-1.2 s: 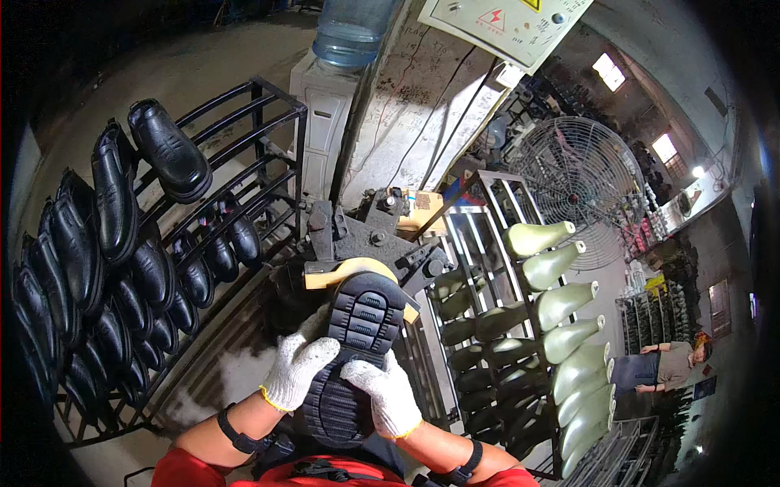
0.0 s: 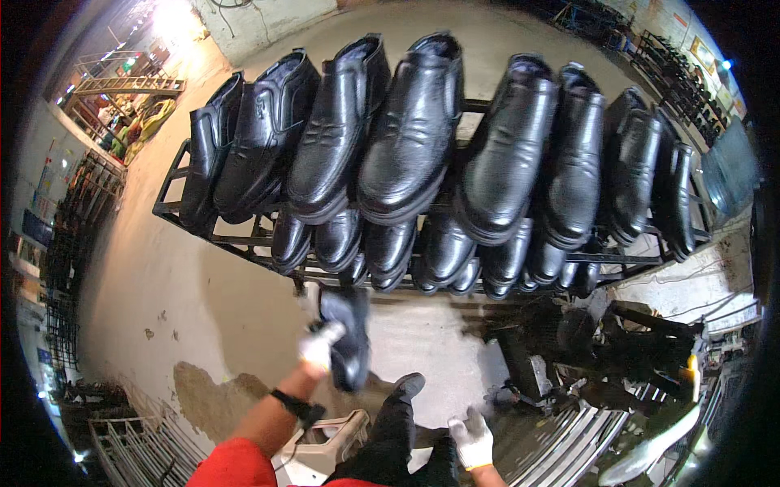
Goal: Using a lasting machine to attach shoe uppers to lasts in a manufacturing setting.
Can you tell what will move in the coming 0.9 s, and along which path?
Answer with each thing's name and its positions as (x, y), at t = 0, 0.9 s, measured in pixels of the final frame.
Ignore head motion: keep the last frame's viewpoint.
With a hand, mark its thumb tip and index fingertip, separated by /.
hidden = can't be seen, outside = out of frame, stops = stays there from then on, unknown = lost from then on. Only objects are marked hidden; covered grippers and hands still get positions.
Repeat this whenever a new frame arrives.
left hand: (338, 328)/(335, 317) (289, 312)/(301, 318)
right hand: (448, 424)/(466, 410) outside

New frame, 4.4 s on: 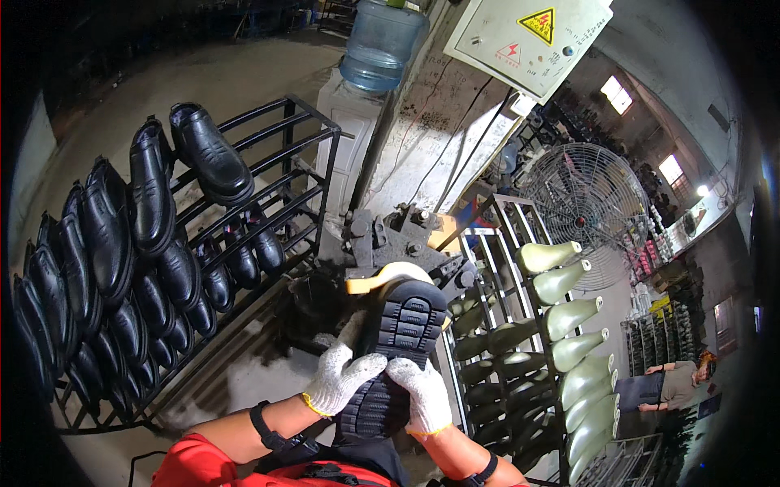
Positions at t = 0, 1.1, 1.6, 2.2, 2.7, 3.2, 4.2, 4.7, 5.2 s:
black leather shoe: (390, 356) (250, 426) hidden hidden hidden hidden hidden hidden hidden
green shoe last: hidden (420, 338) (407, 346) (391, 355) (434, 336) (426, 271) hidden hidden hidden
metal rack of green lasts: (526, 341) (526, 341) (526, 341) (526, 341) (526, 341) (526, 341) (538, 348) (543, 351) (560, 370)
left hand: (378, 363)/(365, 313) (241, 445)/(248, 436) (112, 417)/(114, 422) (289, 444)/(286, 427) (415, 361)/(408, 351) (423, 288)/(419, 283) (469, 277)/(477, 276) (480, 294)/(492, 295) (552, 374)/(556, 367)
right hand: (392, 366)/(393, 346) (280, 447)/(284, 430) (299, 446)/(309, 445) (387, 297)/(424, 266) (417, 413)/(416, 400) (449, 458)/(446, 460) (424, 485)/(419, 484) outside (587, 467)/(585, 468)

